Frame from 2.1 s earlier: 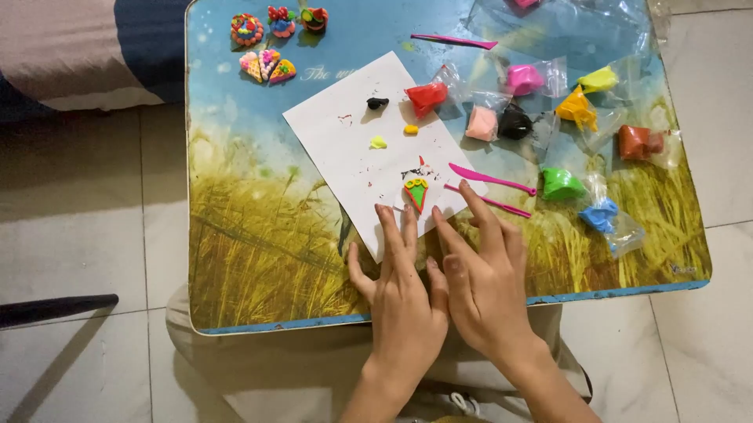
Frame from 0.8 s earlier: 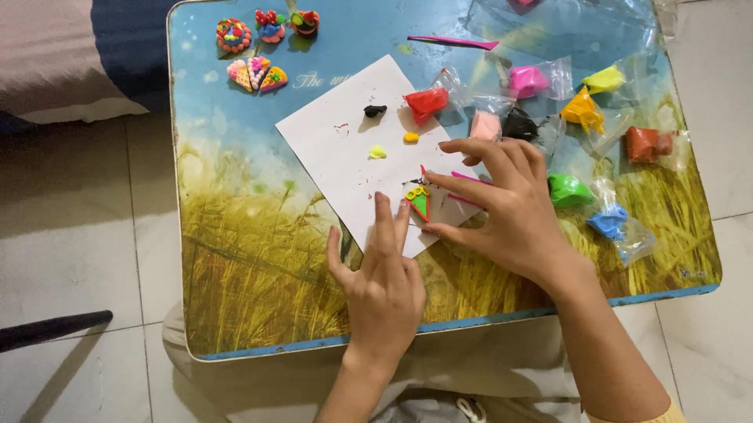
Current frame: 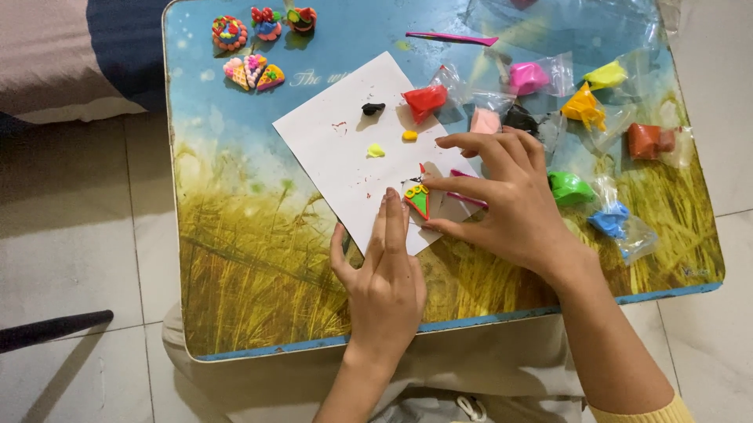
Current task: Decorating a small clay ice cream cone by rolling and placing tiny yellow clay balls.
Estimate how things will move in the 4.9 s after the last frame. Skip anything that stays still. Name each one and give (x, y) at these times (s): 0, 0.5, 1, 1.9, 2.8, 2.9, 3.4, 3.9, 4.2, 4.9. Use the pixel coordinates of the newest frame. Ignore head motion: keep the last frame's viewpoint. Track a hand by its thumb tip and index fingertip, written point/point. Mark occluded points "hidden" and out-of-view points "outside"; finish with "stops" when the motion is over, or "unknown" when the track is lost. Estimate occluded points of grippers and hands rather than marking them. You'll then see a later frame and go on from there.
small light yellow clay piece: (374, 150) (374, 150) (374, 150) (369, 159) (363, 248) (362, 261) (357, 335) (369, 325) (364, 336) (385, 334)
green and orange clay ice cream cone: (418, 200) (417, 200) (409, 216) stops
left hand: (403, 255)/(395, 201) (403, 256)/(394, 202) (398, 255)/(387, 201) (389, 254)/(381, 209) (398, 246)/(381, 191) (402, 254)/(377, 200) (289, 268)/(331, 203) (291, 273)/(337, 208) (276, 276)/(328, 208) (288, 279)/(348, 202)
right hand: (432, 218)/(424, 184) (430, 220)/(427, 188) (426, 227)/(427, 185) (379, 152)/(382, 153) (381, 166)/(377, 162) (378, 160)/(381, 158) (371, 351)/(369, 339) (378, 390)/(376, 321) (376, 403)/(372, 335) (395, 350)/(393, 334)

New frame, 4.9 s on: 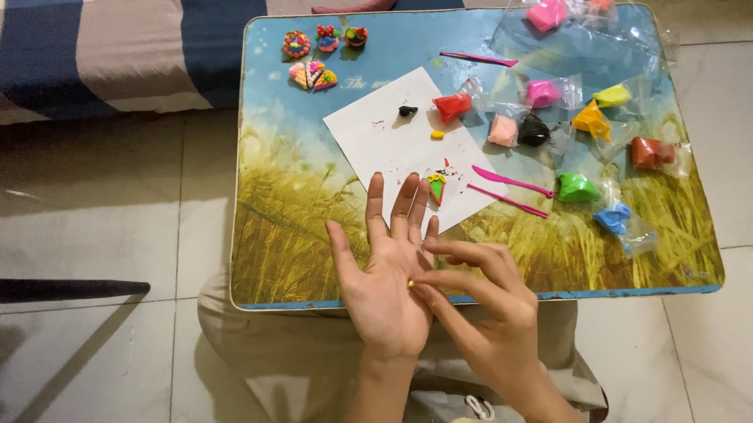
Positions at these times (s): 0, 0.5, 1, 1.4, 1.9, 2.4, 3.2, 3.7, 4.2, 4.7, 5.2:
small light yellow clay piece: (411, 283) (401, 282) (393, 282) (386, 283) (378, 284) (404, 275) (407, 270) (420, 260) (425, 232) (443, 233) (448, 189)
left hand: (334, 226)/(387, 168) (336, 229)/(387, 172) (333, 224)/(384, 168) (342, 225)/(389, 169) (310, 229)/(352, 160) (330, 220)/(383, 151) (338, 218)/(384, 142) (355, 196)/(417, 146) (347, 205)/(390, 136) (451, 256)/(418, 205) (442, 250)/(420, 211)
right hand: (419, 295)/(418, 279) (409, 295)/(415, 277) (396, 370)/(394, 298) (403, 369)/(400, 275) (380, 376)/(383, 305) (431, 305)/(442, 255) (416, 363)/(421, 272) (429, 277)/(447, 231) (435, 250)/(466, 204) (457, 246)/(476, 206) (457, 251)/(474, 213)

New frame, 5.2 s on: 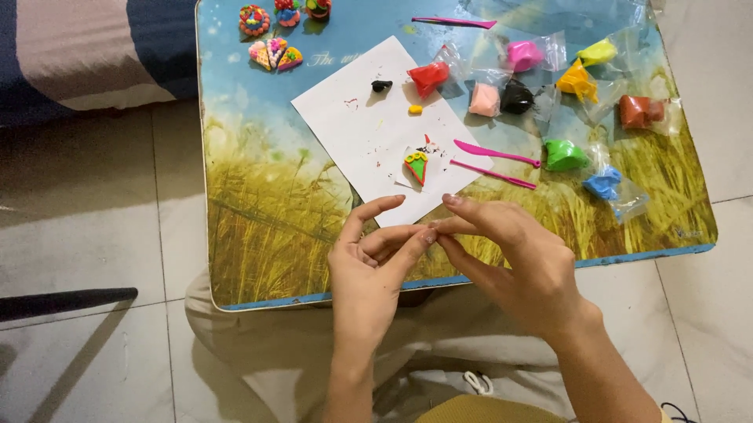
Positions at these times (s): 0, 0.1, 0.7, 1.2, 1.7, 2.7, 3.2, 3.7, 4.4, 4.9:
small light yellow clay piece: (430, 175) (430, 167) (435, 123) (435, 133) stops
left hand: (427, 241)/(402, 199) (427, 238)/(402, 200) (405, 220)/(389, 195) (396, 215)/(382, 194) (388, 208)/(367, 190) (387, 196)/(355, 168) stops
right hand: (442, 240)/(455, 201) (446, 240)/(463, 202) (441, 130)/(446, 73) (449, 131)/(444, 94) (415, 120)/(405, 103) (394, 149)/(380, 135) (390, 151)/(377, 141) (387, 141)/(379, 130) (392, 129)/(383, 121) (382, 118)/(382, 101)

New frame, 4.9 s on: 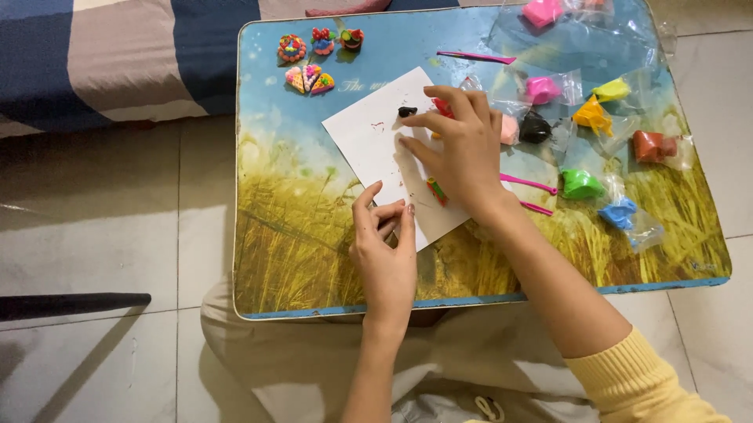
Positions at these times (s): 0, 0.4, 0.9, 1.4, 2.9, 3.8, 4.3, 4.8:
left hand: (409, 210)/(379, 184) (409, 208)/(380, 183) (409, 208)/(381, 185) (404, 205)/(381, 184) (398, 197)/(390, 185) (402, 204)/(400, 163) (386, 167)/(433, 126) (388, 168)/(434, 130)
right hand: (404, 139)/(405, 123) (395, 147)/(401, 147) (402, 142)/(410, 148) (426, 142)/(425, 136) (428, 169)/(424, 174) (447, 204)/(448, 190) (449, 241)/(461, 198) (451, 266)/(460, 229)

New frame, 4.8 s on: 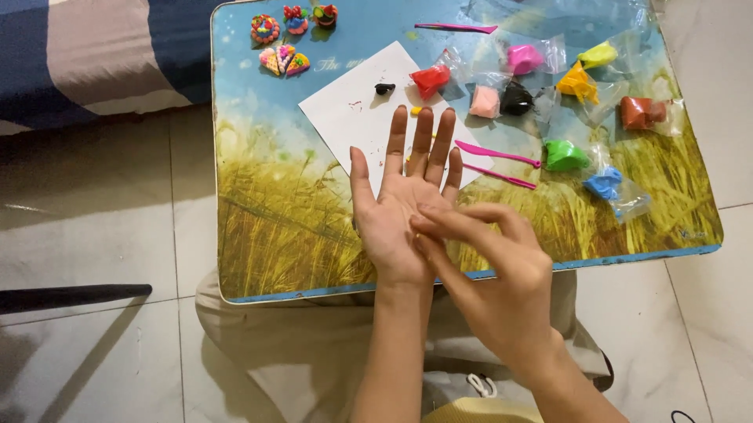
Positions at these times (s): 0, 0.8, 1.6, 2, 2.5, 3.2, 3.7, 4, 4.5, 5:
left hand: (357, 150)/(403, 107) (367, 158)/(409, 119) (360, 156)/(404, 123) (354, 167)/(401, 139) (350, 168)/(409, 138) (357, 171)/(421, 133) (360, 170)/(424, 137) (364, 165)/(427, 133) (366, 168)/(427, 140) (366, 175)/(421, 149)
right hand: (421, 248)/(426, 210) (457, 231)/(421, 217) (422, 284)/(408, 220) (431, 289)/(408, 217) (437, 311)/(404, 234) (446, 326)/(408, 241) (446, 326)/(408, 243) (453, 279)/(417, 202) (448, 276)/(414, 199) (436, 317)/(402, 241)

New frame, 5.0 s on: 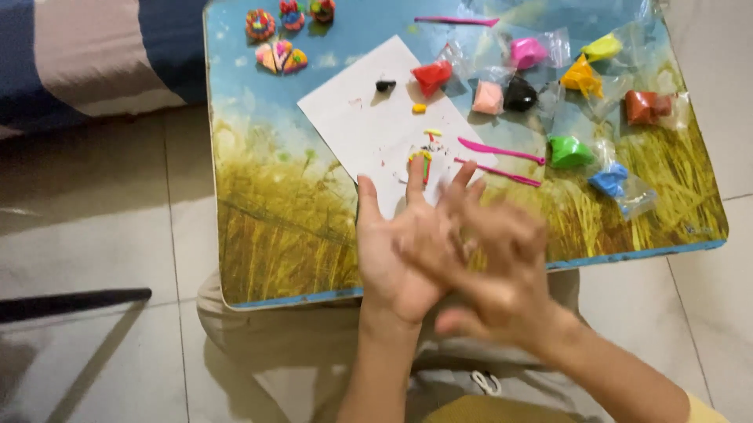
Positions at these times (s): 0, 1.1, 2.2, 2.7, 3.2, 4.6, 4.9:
thin yellow clay strip: hidden (404, 241) hidden hidden (407, 241) (428, 266) (420, 239)
left hand: (362, 180)/(418, 153) (361, 183)/(428, 152) (361, 178)/(418, 157) (362, 174)/(416, 157) (363, 175)/(429, 148) (368, 176)/(432, 148) (364, 176)/(435, 140)
right hand: (437, 328)/(400, 249) (435, 307)/(405, 223) (436, 349)/(413, 241) (438, 325)/(416, 229) (450, 307)/(408, 221) (452, 397)/(402, 272) (421, 254)/(410, 222)

